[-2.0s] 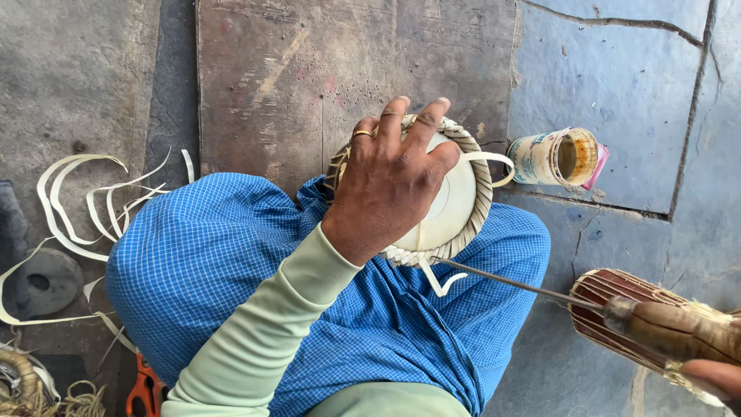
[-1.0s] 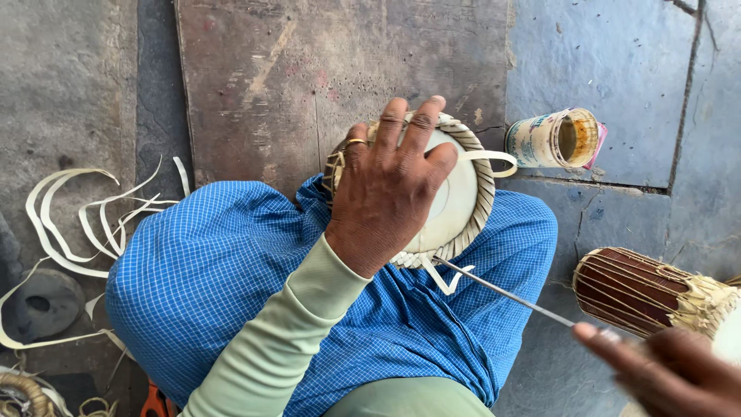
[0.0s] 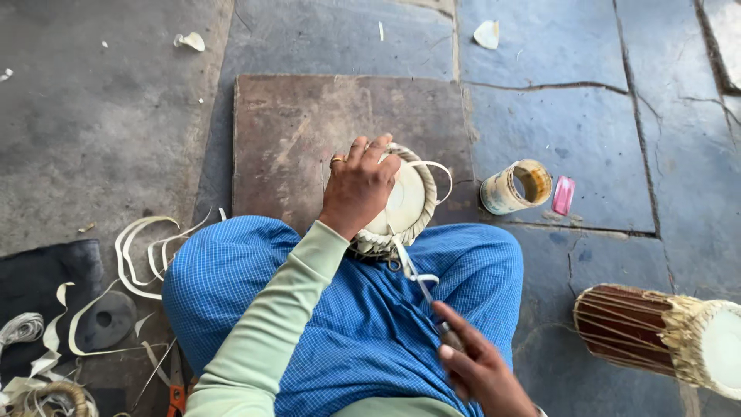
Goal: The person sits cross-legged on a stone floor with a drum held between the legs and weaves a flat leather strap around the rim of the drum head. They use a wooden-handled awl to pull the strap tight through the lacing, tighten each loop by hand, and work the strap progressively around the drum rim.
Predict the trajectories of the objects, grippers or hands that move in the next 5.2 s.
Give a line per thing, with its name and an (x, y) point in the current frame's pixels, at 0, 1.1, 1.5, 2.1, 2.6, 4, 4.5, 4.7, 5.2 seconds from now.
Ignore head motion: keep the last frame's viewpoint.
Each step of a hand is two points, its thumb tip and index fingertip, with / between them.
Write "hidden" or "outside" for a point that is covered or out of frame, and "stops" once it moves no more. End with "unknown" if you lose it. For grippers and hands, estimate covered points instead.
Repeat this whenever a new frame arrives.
small drum with braided rim and dark body: (388, 203) (397, 197) (397, 197) (397, 197) (395, 199) (421, 211) (394, 193) (389, 195) (382, 201)
wooden-handled awl: (442, 327) (459, 336) (459, 336) (459, 336) (446, 329) (484, 349) (444, 366) stops
long flat cream leather strap: (438, 167) (474, 219) (419, 201) (403, 205) (390, 159) (492, 212) (408, 258) (400, 255) (427, 301)
left hand: (395, 175)/(390, 167) (442, 238)/(436, 227) (457, 269)/(457, 264) (441, 264)/(429, 268) (389, 223)/(377, 228) (431, 257)/(424, 252) (393, 233)/(388, 230) (391, 228)/(389, 221) (381, 236)/(382, 232)
right hand: (446, 355)/(446, 308) (514, 281)/(500, 279) (456, 285)/(450, 280) (452, 281)/(453, 282) (434, 350)/(428, 308) (498, 376)/(495, 369) (453, 341)/(450, 332) (424, 262)/(420, 265) (482, 332)/(474, 351)

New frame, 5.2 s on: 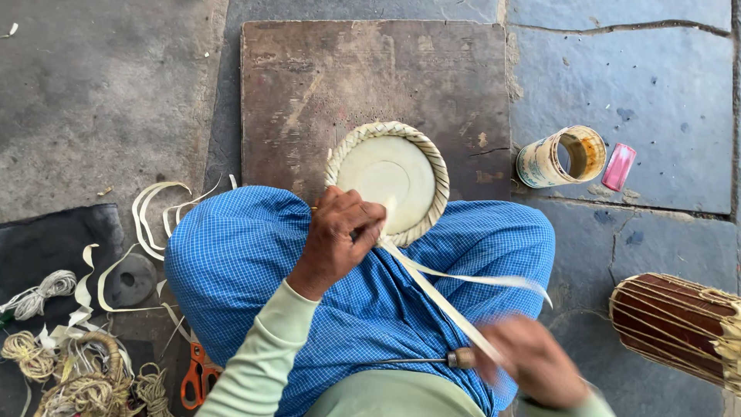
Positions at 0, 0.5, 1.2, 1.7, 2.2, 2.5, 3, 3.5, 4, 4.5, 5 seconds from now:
small drum with braided rim and dark body: (387, 185) (395, 198) (397, 201) (397, 201) (398, 199) (397, 190) (379, 182) (402, 157) (357, 123) (344, 117) (344, 119)
wooden-handled awl: (449, 359) (449, 359) (449, 359) (449, 359) (449, 359) (449, 359) (449, 359) (451, 377) (465, 222) (417, 154) (417, 150)
long flat cream leather strap: (434, 295) (421, 283) (418, 294) (421, 306) (410, 279) (408, 265) (461, 168) (480, 105) (424, 74) stops
left hand: (383, 226)/(385, 221) (389, 267)/(387, 249) (394, 281)/(386, 258) (388, 277)/(382, 258) (390, 273)/(389, 247) (391, 253)/(389, 238) (394, 220)/(385, 215) (432, 165)/(418, 163) (343, 58)/(334, 62) (349, 72)/(329, 64) (363, 87)/(335, 64)
right hand: (490, 345)/(480, 361) (447, 288)/(451, 272) (435, 299)/(433, 297) (454, 291)/(434, 308) (421, 284)/(415, 295) (404, 268)/(397, 277) (511, 221)/(487, 210) (471, 379)/(464, 366) (474, 259)/(478, 219) (427, 183)/(426, 145) (431, 183)/(423, 138)

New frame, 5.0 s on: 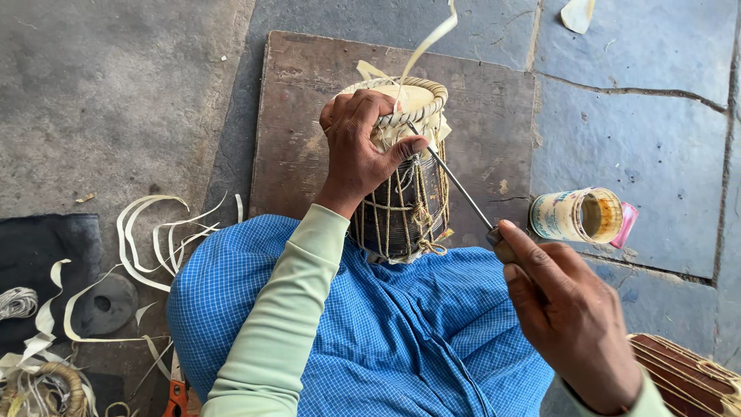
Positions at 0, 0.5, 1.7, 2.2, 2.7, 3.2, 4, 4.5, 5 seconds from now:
small drum with braided rim and dark body: (396, 171) (396, 172) (399, 160) (401, 165) (437, 222) (454, 284) (452, 277) (450, 278) (448, 271)
wooden-handled awl: (496, 234) (528, 230) (480, 210) (446, 236) (447, 296) (444, 342) stops
long flat cream leather strap: (426, 44) (426, 44) (426, 44) (426, 44) (426, 44) (473, 280) (457, 259) (459, 271) (449, 254)
left hand: (429, 146)/(396, 112) (450, 161)/(404, 127) (438, 135)/(393, 114) (441, 132)/(400, 121) (464, 235)/(454, 224) (472, 305)/(468, 302) (466, 284)/(427, 290) (478, 317)/(474, 299) (458, 295)/(447, 287)
right hand: (507, 271)/(504, 222) (544, 272)/(535, 218) (490, 243)/(487, 211) (459, 247)/(450, 220) (433, 307)/(435, 284) (488, 324)/(472, 330) (510, 298)/(508, 285) (479, 316)/(487, 295) (481, 305)/(501, 276)

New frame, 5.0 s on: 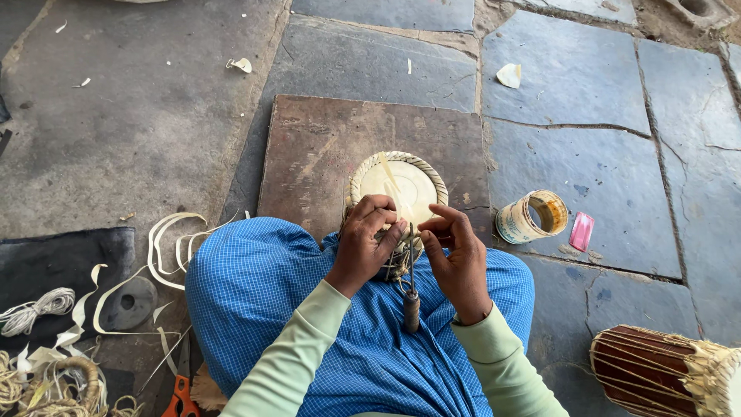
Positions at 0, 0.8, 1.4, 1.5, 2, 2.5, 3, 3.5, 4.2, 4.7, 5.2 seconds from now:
small drum with braided rim and dark body: (396, 208) (395, 206) (396, 205) (397, 205) (397, 203) (401, 200) (426, 199) (405, 207) (396, 208) (395, 202) (396, 197)
wooden-handled awl: (412, 297) (412, 297) (412, 297) (412, 297) (412, 297) (414, 296) (458, 288) (431, 386) (426, 376) stops
long flat cream leather strap: (397, 199) (393, 203) (393, 203) (392, 203) (390, 208) (393, 171) (447, 166) (442, 205) (436, 247) (421, 256) (446, 255)
left hand: (404, 225)/(398, 223) (409, 226)/(396, 226) (409, 225)/(396, 228) (410, 225)/(397, 229) (413, 226)/(402, 228) (420, 224)/(413, 217) (458, 200)/(455, 190) (420, 203)/(421, 200) (396, 251)/(393, 239) (401, 253)/(401, 232) (409, 254)/(413, 233)
right hand: (423, 233)/(433, 207) (417, 230)/(416, 220) (418, 229)/(417, 222) (418, 228)/(417, 221) (416, 227)/(420, 225) (413, 262)/(415, 256) (449, 288)/(442, 272) (440, 416)/(431, 393) (419, 303)/(429, 305) (406, 267)/(403, 261) (403, 268)/(407, 270)

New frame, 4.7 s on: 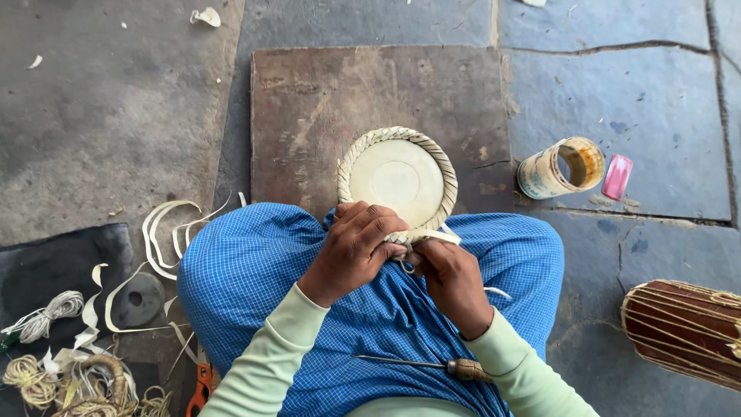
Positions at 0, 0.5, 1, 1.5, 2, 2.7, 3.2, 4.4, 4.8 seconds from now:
wooden-handled awl: (447, 366) (447, 366) (447, 366) (453, 375) (566, 223) (512, 190) (422, 155) (604, 319) (590, 322)
long flat cream leather strap: (433, 235) (457, 227) (448, 232) (475, 228) (429, 126) (421, 107) (425, 108) (415, 105) (415, 105)
left hand: (407, 249)/(405, 227) (417, 249)/(420, 225) (415, 246)/(415, 222) (410, 199)/(404, 199) (385, 151)/(374, 154) (383, 149)/(373, 153) (382, 150)/(372, 155) (376, 152)/(369, 156) (375, 153)/(367, 160)
right hand: (415, 257)/(411, 251) (413, 256)/(417, 258) (409, 261)/(412, 259) (503, 406)/(486, 369) (709, 220)/(647, 195) (634, 157)/(603, 169) (474, 83)/(480, 110) (657, 365)/(614, 318) (636, 361)/(601, 303)

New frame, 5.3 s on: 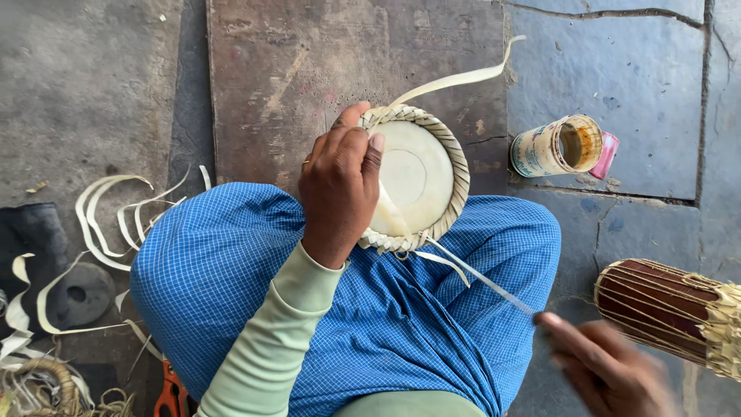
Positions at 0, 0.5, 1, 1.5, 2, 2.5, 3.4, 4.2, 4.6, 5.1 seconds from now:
small drum with braided rim and dark body: (405, 181) (410, 181) (411, 209) (424, 215) (443, 233) (443, 233) (428, 218) (421, 211) (426, 210) (422, 205)
wooden-handled awl: (538, 316) (438, 337) (457, 328) (457, 328) (457, 328) (457, 328) (448, 320) (473, 317) (473, 393) (473, 393)
long flat cream leather strap: (440, 83) (455, 87) (466, 220) (469, 278) (440, 258) (455, 274) (407, 152) (409, 165) (422, 167) (465, 299)
left hand: (382, 137)/(369, 146) (386, 130)/(372, 135) (417, 179)/(409, 173) (414, 199)/(418, 189) (500, 337)/(499, 317) (513, 348)/(508, 335) (423, 240)/(417, 244) (442, 246)/(434, 237) (435, 261)/(436, 246) (427, 257)/(431, 257)
right hand: (559, 360)/(546, 318) (447, 344)/(420, 345) (460, 342)/(467, 316) (529, 349)/(513, 347) (501, 334)/(491, 311) (496, 334)/(500, 324) (432, 328)/(421, 300) (475, 351)/(460, 345) (464, 343)/(463, 318) (500, 354)/(513, 356)

